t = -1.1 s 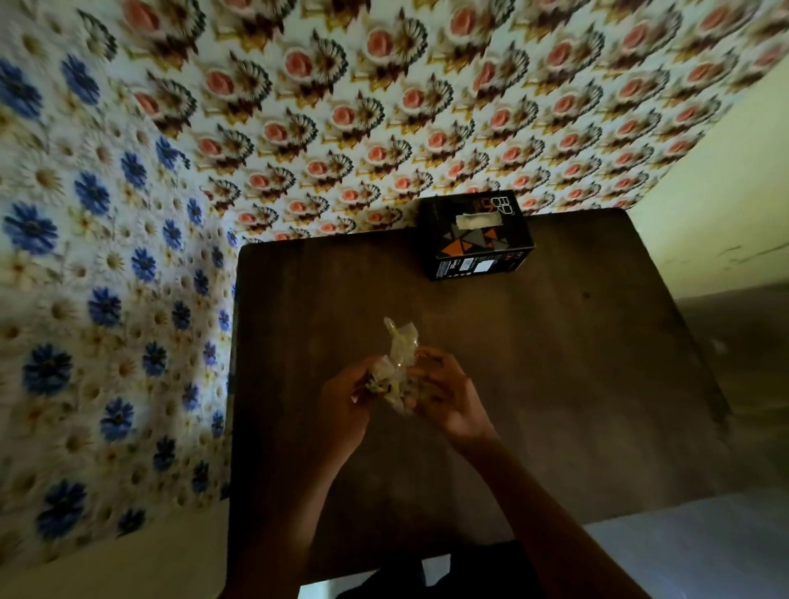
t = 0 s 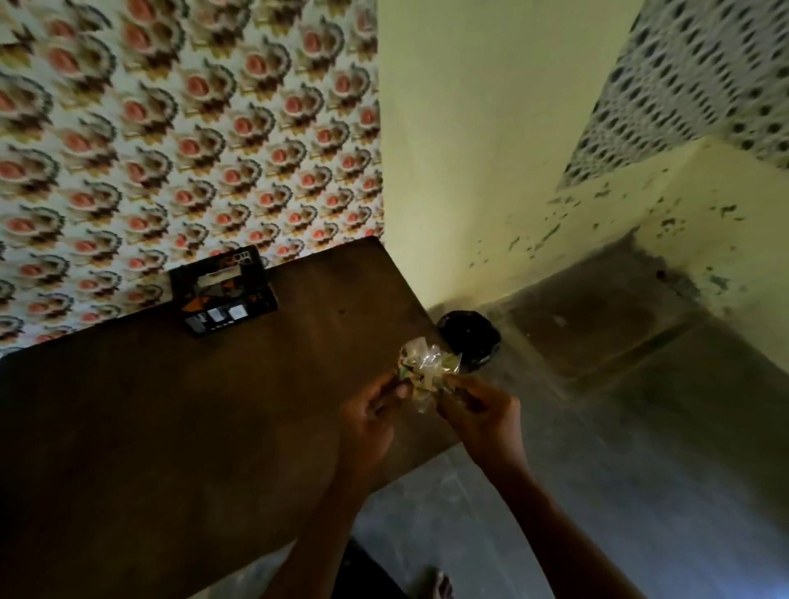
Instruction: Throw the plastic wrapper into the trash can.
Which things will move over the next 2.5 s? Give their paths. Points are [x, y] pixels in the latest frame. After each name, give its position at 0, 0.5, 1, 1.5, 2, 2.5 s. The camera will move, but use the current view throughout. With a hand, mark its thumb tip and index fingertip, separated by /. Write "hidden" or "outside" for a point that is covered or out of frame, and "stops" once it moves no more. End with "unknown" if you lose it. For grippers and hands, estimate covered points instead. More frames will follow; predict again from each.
crumpled plastic wrapper: [425, 372] [515, 298] [510, 246] [474, 295] [459, 335] [457, 344]
left hand: [404, 392]/[401, 373] [477, 325]/[477, 318] [487, 268]/[483, 266] [465, 316]/[462, 322] [450, 343]/[444, 347] [450, 348]/[442, 345]
right hand: [437, 401]/[442, 379] [516, 325]/[525, 304] [516, 261]/[520, 251] [479, 299]/[480, 300] [461, 337]/[464, 335] [465, 336]/[468, 341]

